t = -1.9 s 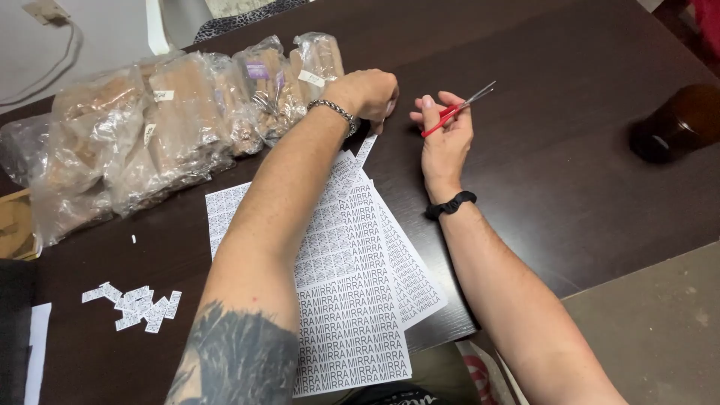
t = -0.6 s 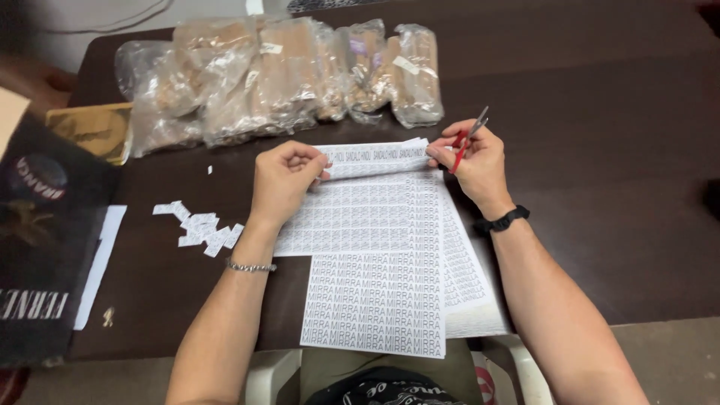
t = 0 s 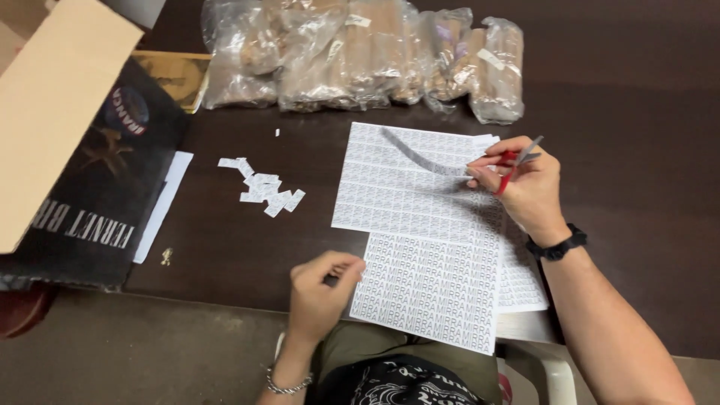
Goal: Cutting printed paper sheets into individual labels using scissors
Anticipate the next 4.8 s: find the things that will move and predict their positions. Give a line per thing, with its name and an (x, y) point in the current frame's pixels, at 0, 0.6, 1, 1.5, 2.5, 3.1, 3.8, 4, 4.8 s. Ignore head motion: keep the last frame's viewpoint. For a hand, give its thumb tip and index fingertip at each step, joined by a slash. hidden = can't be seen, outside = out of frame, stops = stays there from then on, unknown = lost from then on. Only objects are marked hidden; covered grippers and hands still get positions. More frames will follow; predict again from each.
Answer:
red-handled scissors: (516, 162) (458, 180) (462, 183) (468, 178) (426, 193) (433, 191) (434, 191) (433, 192) (481, 182)
printed paper strip: (423, 161) (368, 219) (370, 220) (376, 215) (428, 141) (448, 150) (453, 153) (453, 153) (514, 181)
left hand: (362, 267)/(363, 265) (378, 253)/(351, 213) (335, 234)/(332, 232) (318, 239)/(321, 235) (404, 139)/(405, 144) (409, 150)/(413, 155) (409, 154)/(413, 156) (409, 154)/(413, 156) (328, 151)/(322, 141)
right hand: (471, 171)/(488, 156) (418, 207)/(425, 185) (424, 200)/(433, 180) (428, 194)/(438, 174) (405, 217)/(400, 206) (409, 212)/(415, 211) (405, 211)/(414, 213) (406, 212)/(410, 211) (443, 205)/(443, 190)

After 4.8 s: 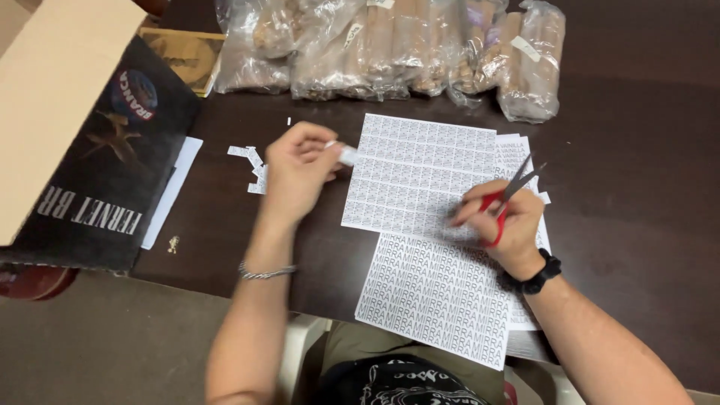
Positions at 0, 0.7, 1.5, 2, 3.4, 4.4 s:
red-handled scissors: (505, 196) (598, 148) (489, 174) (462, 192) (433, 222) (505, 170)
printed paper strip: (543, 198) (517, 188) (474, 171) (421, 132) (436, 164) (459, 185)
left hand: (341, 150)/(335, 139) (466, 210)/(474, 213) (431, 186)/(444, 189) (406, 175)/(417, 160) (405, 219)/(433, 196) (405, 232)/(435, 215)
right hand: (461, 219)/(462, 200) (575, 134)/(555, 141) (453, 184)/(473, 163) (430, 217)/(432, 202) (417, 254)/(419, 246) (458, 180)/(474, 170)

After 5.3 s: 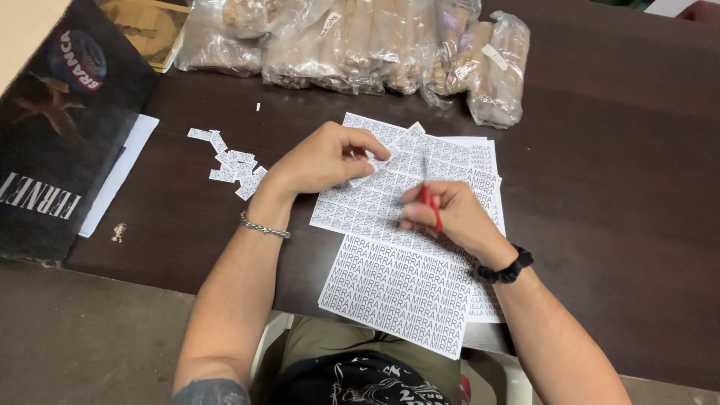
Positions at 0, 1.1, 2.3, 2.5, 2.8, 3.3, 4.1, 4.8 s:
red-handled scissors: (426, 191) (400, 217) (460, 172) (470, 168) (458, 174) (410, 214) (399, 218) (440, 190)
printed paper strip: (397, 146) (411, 172) (409, 191) (411, 190) (415, 186) (366, 163) (394, 180) (364, 114)
left hand: (370, 172)/(386, 163) (375, 204)/(400, 182) (357, 217)/(386, 201) (355, 189)/(359, 149) (403, 200)/(406, 188) (366, 177)/(381, 158) (376, 206)/(401, 191) (343, 173)/(362, 125)
right hand: (397, 212)/(399, 203) (382, 244)/(379, 235) (418, 185)/(432, 168) (427, 178)/(441, 163) (418, 184)/(434, 168) (391, 243)/(388, 228) (383, 247)/(383, 236) (419, 221)/(408, 197)

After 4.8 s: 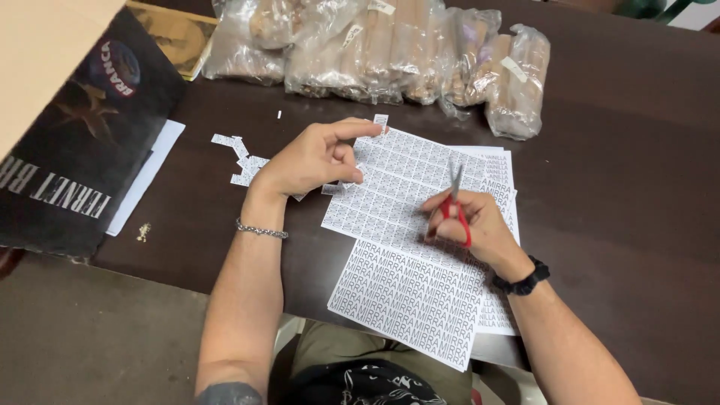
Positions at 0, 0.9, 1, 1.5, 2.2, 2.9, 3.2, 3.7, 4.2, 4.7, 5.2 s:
red-handled scissors: (453, 200) (515, 163) (509, 159) (514, 159) (526, 160) (609, 159) (606, 162) (531, 168) (522, 166) (464, 185) (467, 186)
printed paper strip: (380, 124) (310, 160) (310, 160) hidden hidden hidden hidden hidden hidden hidden hidden
sandalwood label sheet: (401, 187) (401, 187) (401, 187) (401, 187) (401, 187) (401, 187) (401, 192) (438, 156) (416, 65) (384, 43) (393, 59)
pile of small paper labels: (248, 166) (248, 166) (248, 166) (241, 163) (278, 189) stops
left hand: (357, 180)/(378, 134) (333, 201)/(344, 191) (317, 196)/(328, 196) (300, 182)/(302, 181) (233, 166)/(224, 132) (356, 165)/(354, 114) (379, 162)/(388, 118) (415, 110)/(406, 102) (385, 99)/(374, 104) (346, 79)/(334, 96) (343, 104)/(335, 114)
right hand: (431, 230)/(420, 206) (490, 160)/(483, 160) (480, 162)/(476, 163) (485, 160)/(479, 161) (500, 154)/(493, 157) (595, 141)/(573, 144) (593, 145)/(574, 147) (487, 169)/(513, 142) (484, 164)/(491, 155) (435, 200)/(434, 188) (440, 194)/(438, 183)

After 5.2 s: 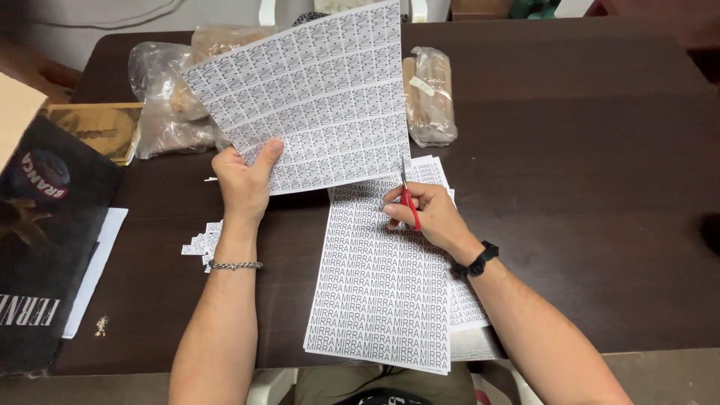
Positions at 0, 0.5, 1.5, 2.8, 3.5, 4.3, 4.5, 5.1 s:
red-handled scissors: (406, 196) (406, 194) (407, 194) (412, 192) (412, 193) (419, 194) (418, 195) (424, 193)
sandalwood label sheet: (312, 101) (309, 101) (309, 106) (317, 113) (320, 111) (327, 120) (327, 121) (334, 126)
left hand: (277, 151)/(272, 161) (274, 150)/(270, 160) (271, 150)/(268, 158) (277, 145)/(276, 153) (280, 149)/(277, 152) (287, 154)/(281, 153) (288, 154)/(282, 153) (296, 155)/(291, 152)
right hand: (383, 210)/(382, 199) (384, 211)/(382, 201) (383, 212)/(384, 203) (387, 207)/(388, 204) (387, 205)/(389, 205) (393, 205)/(396, 205) (395, 204)/(398, 204) (395, 202)/(399, 195)

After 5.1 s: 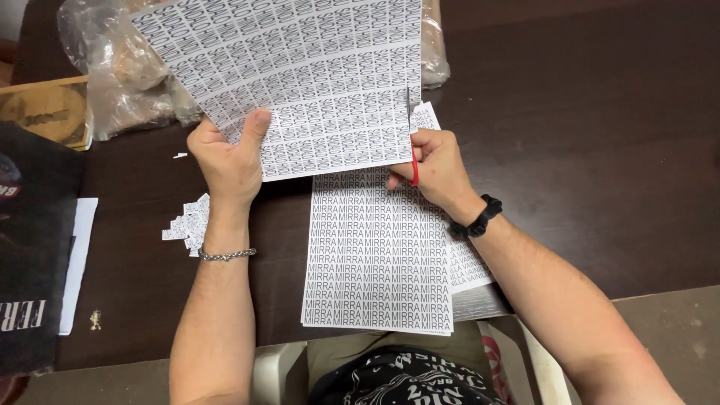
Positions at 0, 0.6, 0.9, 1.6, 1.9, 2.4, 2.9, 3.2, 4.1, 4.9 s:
red-handled scissors: (413, 146) (416, 139) (417, 138) (424, 133) (423, 131) (431, 127) (435, 123) (437, 120) (445, 109) (454, 106)
sandalwood label sheet: (302, 79) (308, 85) (310, 87) (324, 92) (324, 92) (337, 99) (340, 104) (344, 106) (353, 114) (357, 123)
left hand: (263, 118)/(257, 115) (269, 121)/(262, 116) (270, 124)/(265, 118) (281, 126)/(278, 125) (282, 124)/(277, 124) (297, 123)/(291, 122) (297, 129)/(291, 128) (295, 134)/(290, 134) (310, 132)/(303, 132) (319, 137)/(311, 138)
right hand: (381, 160)/(385, 152) (380, 158)/(386, 147) (385, 155)/(387, 142) (395, 146)/(397, 127) (390, 144)/(393, 120) (397, 141)/(401, 121) (397, 135)/(401, 118) (403, 135)/(407, 120) (409, 126)/(413, 113) (408, 114)/(414, 99)

